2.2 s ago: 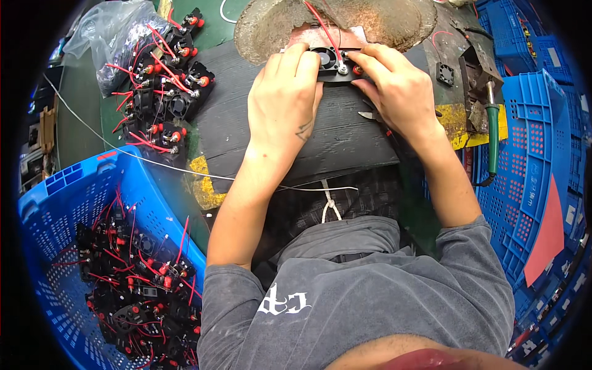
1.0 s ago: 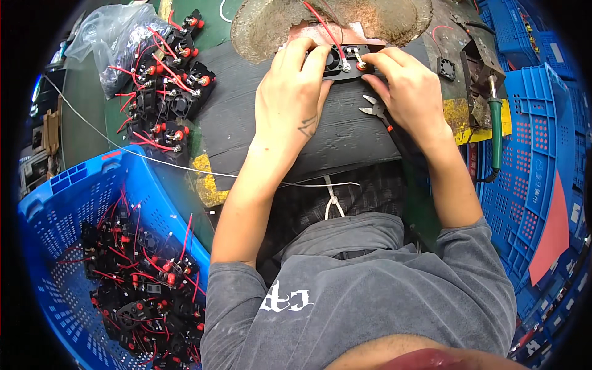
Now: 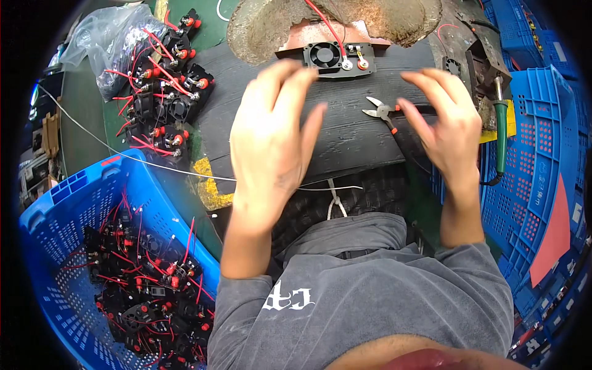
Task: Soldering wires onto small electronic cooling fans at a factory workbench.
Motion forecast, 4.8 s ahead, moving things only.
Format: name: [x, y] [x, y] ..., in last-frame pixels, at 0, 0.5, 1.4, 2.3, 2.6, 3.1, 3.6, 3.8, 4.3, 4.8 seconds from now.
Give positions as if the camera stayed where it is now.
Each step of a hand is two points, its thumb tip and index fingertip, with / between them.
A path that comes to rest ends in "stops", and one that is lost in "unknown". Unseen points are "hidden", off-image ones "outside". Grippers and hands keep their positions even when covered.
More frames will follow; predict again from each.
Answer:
silver solder wire: [176, 170] [176, 170] [211, 182] [215, 167] [218, 165] [222, 163] [223, 164] [224, 164] [224, 164] [215, 157]
green-handled soldering iron: [501, 109] [501, 109] [516, 139] [511, 177] [512, 171] [514, 167] [514, 169] [515, 170] [523, 176] [502, 159]
left hand: [315, 105]/[307, 71] [315, 204]/[317, 181] [306, 169]/[310, 161] [297, 143]/[301, 134] [298, 143]/[301, 134] [298, 141]/[302, 132] [299, 143]/[301, 133] [300, 142]/[303, 132] [299, 141]/[303, 131] [302, 112]/[323, 85]
right hand: [407, 102]/[412, 73] [532, 145]/[533, 132] [519, 175]/[520, 147] [519, 214]/[518, 184] [521, 208]/[520, 179] [523, 205]/[523, 176] [522, 208]/[523, 179] [522, 209]/[525, 180] [533, 216]/[534, 185] [537, 215]/[524, 170]

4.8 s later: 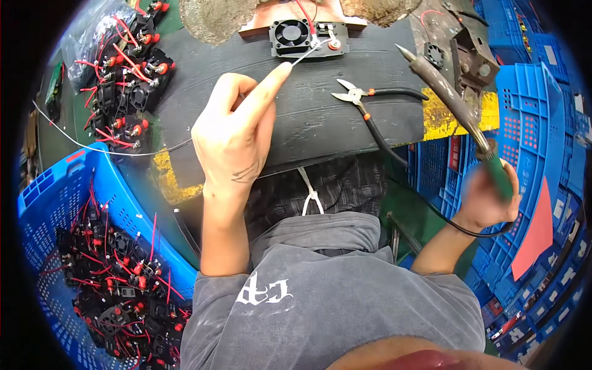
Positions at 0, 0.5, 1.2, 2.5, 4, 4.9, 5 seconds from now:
silver solder wire: [169, 149] [173, 141] [177, 154] [181, 154] [184, 151] [185, 140] [184, 140]
green-handled soldering iron: [485, 150] [443, 107] [448, 97] [444, 86] [454, 85] [451, 81] [452, 81]
left hand: [263, 97]/[285, 67] [266, 89]/[284, 55] [266, 91]/[294, 50] [274, 83]/[295, 43] [278, 84]/[299, 47] [276, 69]/[296, 35] [274, 70]/[295, 34]
right hand: [521, 209]/[508, 163] [495, 150]/[469, 111] [502, 138]/[473, 99] [501, 121]/[470, 87] [515, 120]/[480, 85] [513, 115]/[478, 82] [512, 115]/[478, 82]

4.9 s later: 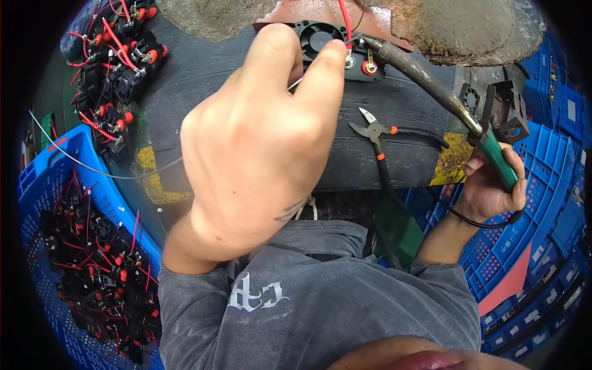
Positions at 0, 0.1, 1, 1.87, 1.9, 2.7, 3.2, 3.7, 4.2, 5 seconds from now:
silver solder wire: [172, 164] [170, 166] [183, 169] hidden hidden [185, 159] [188, 148] [189, 144] [188, 147] [194, 137]
green-handled soldering iron: [480, 134] [480, 134] [476, 146] [476, 144] [476, 144] [478, 143] stops
left hand: [296, 84]/[333, 47] [294, 85]/[332, 46] [311, 98]/[341, 71] unknown

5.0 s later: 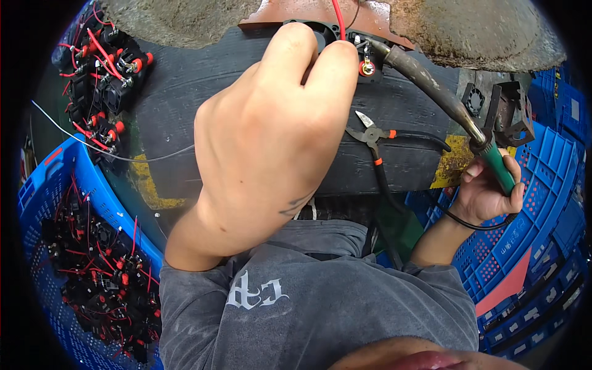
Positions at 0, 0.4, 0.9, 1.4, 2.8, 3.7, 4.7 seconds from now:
silver solder wire: [180, 152] [172, 160] [171, 181] [170, 184] [147, 203] stops
green-handled soldering iron: [482, 142] [482, 141] [482, 144] [486, 147] [491, 205] [494, 204] [491, 210]
left hand: [319, 76]/[341, 53] [301, 81]/[323, 59] [283, 154]/[280, 144] [265, 164]/[259, 165] [263, 143]/[258, 144] stops
right hand: [525, 196]/[508, 156] [525, 195]/[508, 155] [526, 198]/[509, 158] [529, 201]/[513, 160] [493, 243]/[495, 216] [500, 248]/[499, 217] [499, 249]/[498, 222]

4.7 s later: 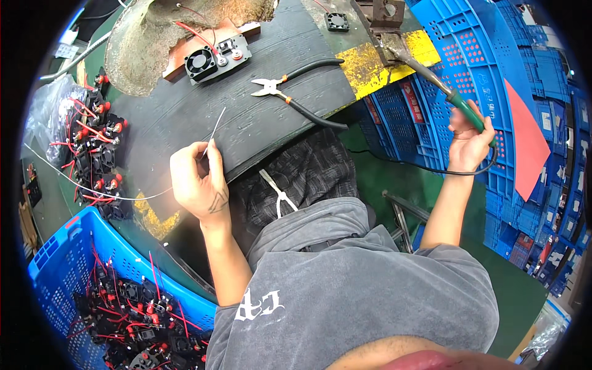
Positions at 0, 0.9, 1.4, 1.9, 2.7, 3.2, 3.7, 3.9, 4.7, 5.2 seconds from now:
black fan assembly with red wires: [217, 60] [217, 60] [217, 60] [218, 60] [207, 139] [85, 207] [70, 129] [89, 95] [126, 78] [111, 87]
green-handled soldering iron: [451, 94] [458, 98] [467, 94] [392, 80] [366, 43] [363, 38] [364, 37] [362, 37] [365, 32] [364, 32]
left hand: [212, 144]/[206, 146] [211, 144]/[205, 146] [214, 145]/[205, 145] [210, 80]/[196, 44] [196, 166]/[177, 126] [94, 232]/[70, 204] [74, 152]/[60, 129] [94, 111]/[79, 94] [121, 90]/[107, 87] [103, 127]/[85, 123]
right hand: [488, 118]/[467, 99] [482, 111]/[474, 113] [488, 113]/[471, 109] [424, 92]/[408, 93] [403, 65]/[390, 57] [405, 65]/[384, 50] [404, 67]/[382, 48] [402, 66]/[380, 47] [404, 58]/[382, 40] [403, 57]/[380, 39]

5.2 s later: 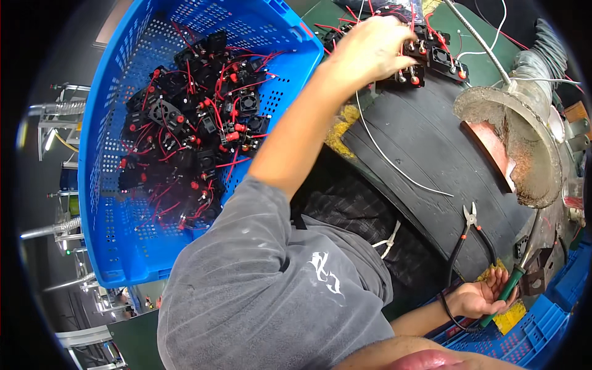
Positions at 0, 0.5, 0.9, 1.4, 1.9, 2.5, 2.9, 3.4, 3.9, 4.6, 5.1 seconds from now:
silver solder wire: [365, 128] [365, 128] [365, 128] [365, 128] [365, 128] [365, 128] [365, 128] [365, 128] [365, 128] [365, 128] [394, 124]
green-handled soldering iron: [519, 269] [520, 268] [519, 269] [518, 270] [519, 270] [518, 272] [518, 273] [518, 273] [518, 272] [516, 277] [516, 315]
black fan assembly with red wires: [211, 44] [210, 42] [213, 41] [223, 35] [413, 207] [487, 156] [509, 173] [487, 153] [477, 157] stops
left hand: [413, 62]/[410, 39] [209, 44]/[201, 34] [213, 40]/[208, 30] [198, 36]/[192, 32] [394, 161]/[403, 163] [467, 147]/[475, 152] [502, 175]/[509, 173] [485, 150]/[483, 145] [472, 144]/[464, 143] [429, 169]/[439, 151] [439, 168]/[446, 163]
right hand: [506, 306]/[515, 283] [504, 304]/[512, 282] [502, 304]/[511, 282] [502, 306]/[512, 284] [501, 308]/[512, 288] [501, 309]/[511, 287] [501, 310]/[511, 289] [501, 311]/[511, 290] [502, 311]/[511, 288] [497, 316]/[510, 292] [489, 359]/[507, 335]

